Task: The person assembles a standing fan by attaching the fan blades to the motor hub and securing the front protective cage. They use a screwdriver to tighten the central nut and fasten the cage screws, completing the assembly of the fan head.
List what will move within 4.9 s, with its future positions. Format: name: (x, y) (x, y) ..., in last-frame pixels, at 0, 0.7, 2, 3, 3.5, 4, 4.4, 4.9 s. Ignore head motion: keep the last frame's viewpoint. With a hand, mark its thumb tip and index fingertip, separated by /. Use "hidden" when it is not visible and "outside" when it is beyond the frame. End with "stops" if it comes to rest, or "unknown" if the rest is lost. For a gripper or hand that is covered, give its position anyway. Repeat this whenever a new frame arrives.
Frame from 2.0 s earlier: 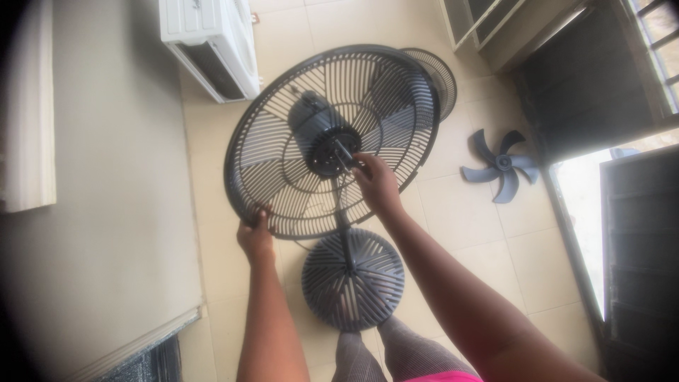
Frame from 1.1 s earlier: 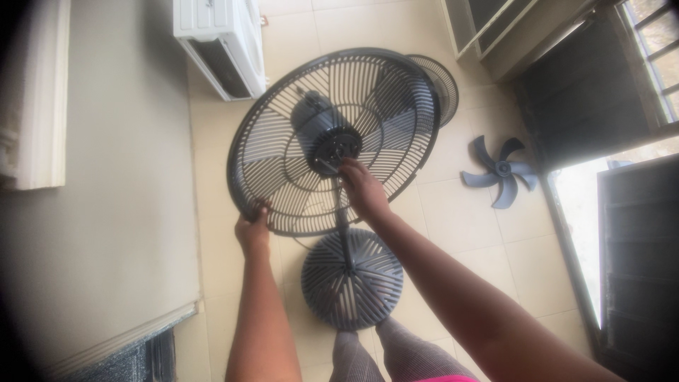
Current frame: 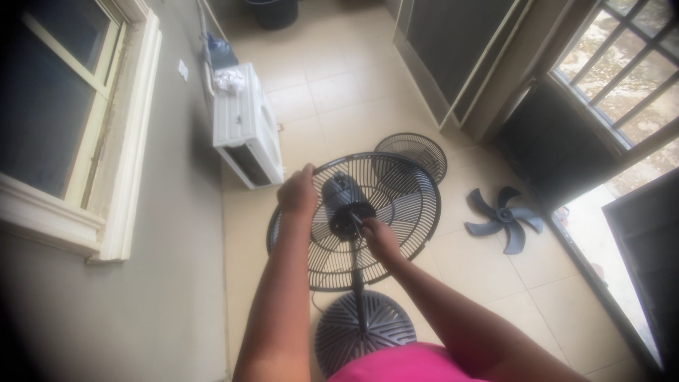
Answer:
right hand: (364, 230)/(364, 223) (365, 226)/(368, 216) (365, 217)/(360, 225) (369, 217)/(367, 217) (367, 217)/(364, 219) (377, 214)/(370, 217) (367, 217)/(367, 218) (368, 218)/(363, 222)

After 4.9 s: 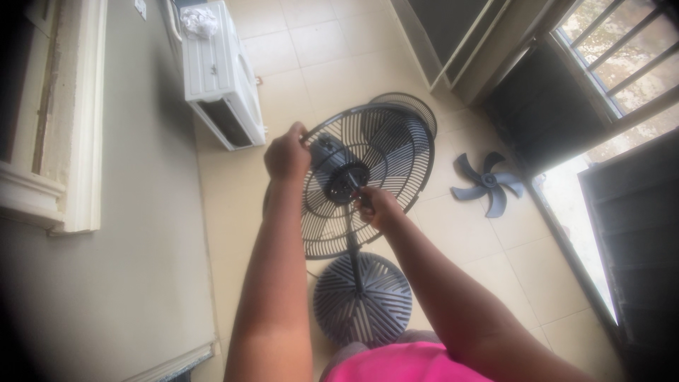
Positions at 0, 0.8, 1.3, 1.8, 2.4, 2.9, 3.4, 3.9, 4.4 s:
black rear fan grille: (349, 181) (349, 183) (349, 184) (350, 185) (350, 184) (346, 187) (344, 194) (341, 204) (340, 209)
black-handled screwdriver: (360, 189) (358, 190) (358, 189) (361, 189) (361, 190) (362, 192) (359, 202) (355, 213) (356, 214)
left hand: (303, 140)/(305, 136) (302, 142)/(305, 138) (301, 143)/(305, 138) (303, 144)/(305, 139) (314, 145)/(310, 141) (310, 158)/(303, 139) (308, 167)/(297, 151) (301, 179)/(289, 163) (302, 184)/(286, 166)
right hand: (364, 189)/(359, 194) (363, 188)/(357, 199) (361, 191)/(361, 190) (363, 194)/(363, 189) (364, 192)/(361, 189) (365, 195)/(363, 191) (361, 205)/(361, 200) (360, 212)/(357, 213) (360, 216)/(357, 216)

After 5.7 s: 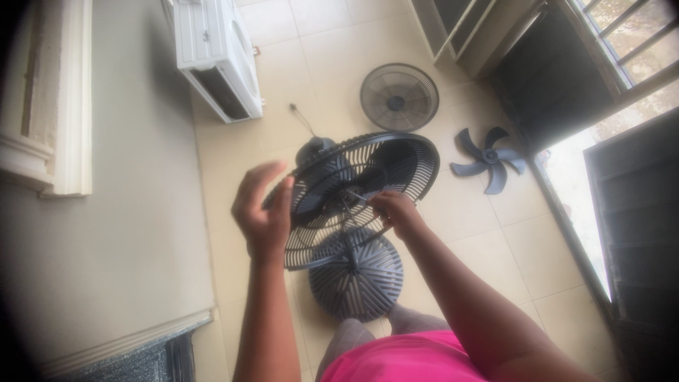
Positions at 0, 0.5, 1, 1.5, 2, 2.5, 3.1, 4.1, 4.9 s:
black rear fan grille: (342, 199) (339, 197) (339, 192) (345, 181) (352, 181) (355, 178) (354, 178) (352, 178) (348, 176)
black-handled screwdriver: (367, 202) (364, 197) (362, 196) (362, 191) (368, 189) (371, 187) (370, 187) (367, 185) (365, 180)
left hand: (289, 178)/(284, 172) (334, 200)/(345, 203) (336, 186)/(350, 193) (342, 176)/(356, 186) (350, 174)/(361, 184) (352, 173)/(363, 182) (351, 172)/(362, 182) (350, 171)/(362, 182) (346, 168)/(360, 180)
right hand: (373, 199)/(372, 203) (370, 198)/(369, 199) (368, 208)/(369, 196) (363, 201)/(367, 189) (365, 196)/(372, 188) (366, 193)/(375, 187) (365, 193)/(373, 187) (369, 186)/(371, 186) (367, 186)/(369, 183)

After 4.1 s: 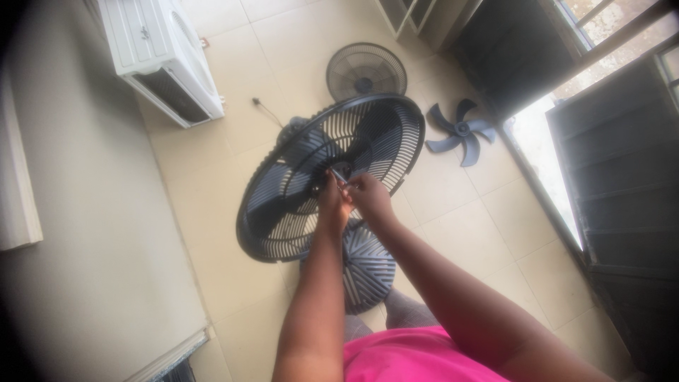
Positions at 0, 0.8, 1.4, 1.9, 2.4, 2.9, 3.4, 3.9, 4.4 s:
black rear fan grille: (331, 177) (326, 176) (325, 174) (327, 174) (315, 176) (316, 180) (323, 174) stops
black-handled screwdriver: (347, 185) (345, 180) (344, 184) (360, 177) (370, 170) (349, 184) (350, 178) (369, 184) (367, 187)
left hand: (328, 171)/(341, 181) (323, 169)/(339, 178) (320, 170)/(334, 180) (322, 169)/(340, 177) (321, 177)/(334, 183) (330, 185)/(324, 174) (331, 173)/(332, 201) (320, 174)/(343, 202) (324, 173)/(340, 197)
right hand: (350, 186)/(351, 185) (347, 186)/(349, 182) (354, 177)/(347, 184) (349, 188)/(352, 191) (360, 178)/(360, 179) (335, 202)/(338, 192) (333, 187)/(336, 183) (347, 195)/(350, 190) (354, 198)/(351, 198)

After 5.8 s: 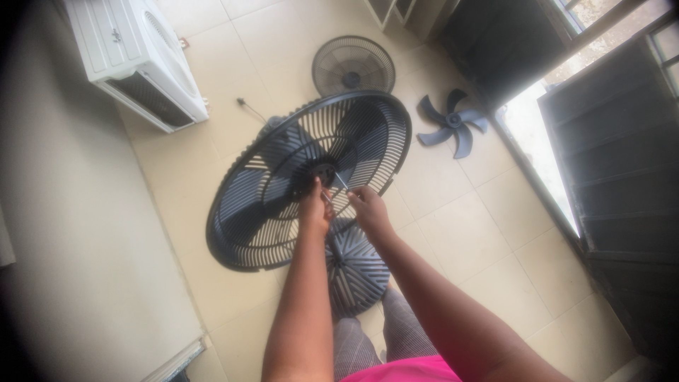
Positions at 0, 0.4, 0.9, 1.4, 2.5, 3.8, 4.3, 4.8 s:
right hand: (350, 193)/(352, 194) (351, 194)/(352, 194) (352, 194)/(353, 194) (355, 191)/(349, 197) (352, 190)/(345, 202) (355, 179)/(361, 181) (358, 181)/(353, 190) (356, 186)/(355, 185)

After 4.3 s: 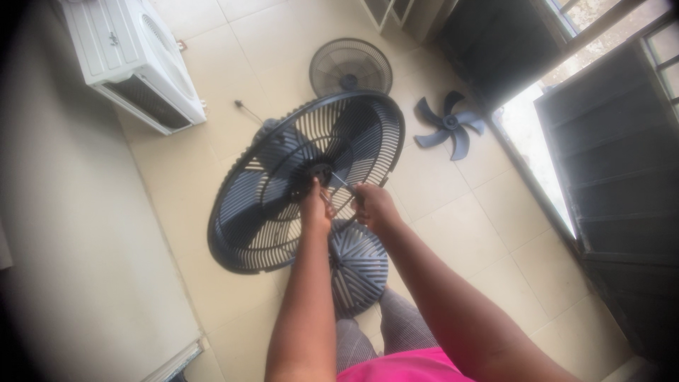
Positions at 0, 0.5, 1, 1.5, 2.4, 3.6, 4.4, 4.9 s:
black-handled screwdriver: (349, 188) (350, 188) (355, 187) (354, 186) (353, 189) (353, 191) (351, 193) (370, 180)
right hand: (358, 183)/(354, 192) (357, 188)/(355, 187) (357, 193)/(359, 182) (363, 186)/(360, 186) (357, 191)/(355, 186) (356, 193)/(355, 190) (353, 208)/(351, 194) (345, 182)/(345, 185)

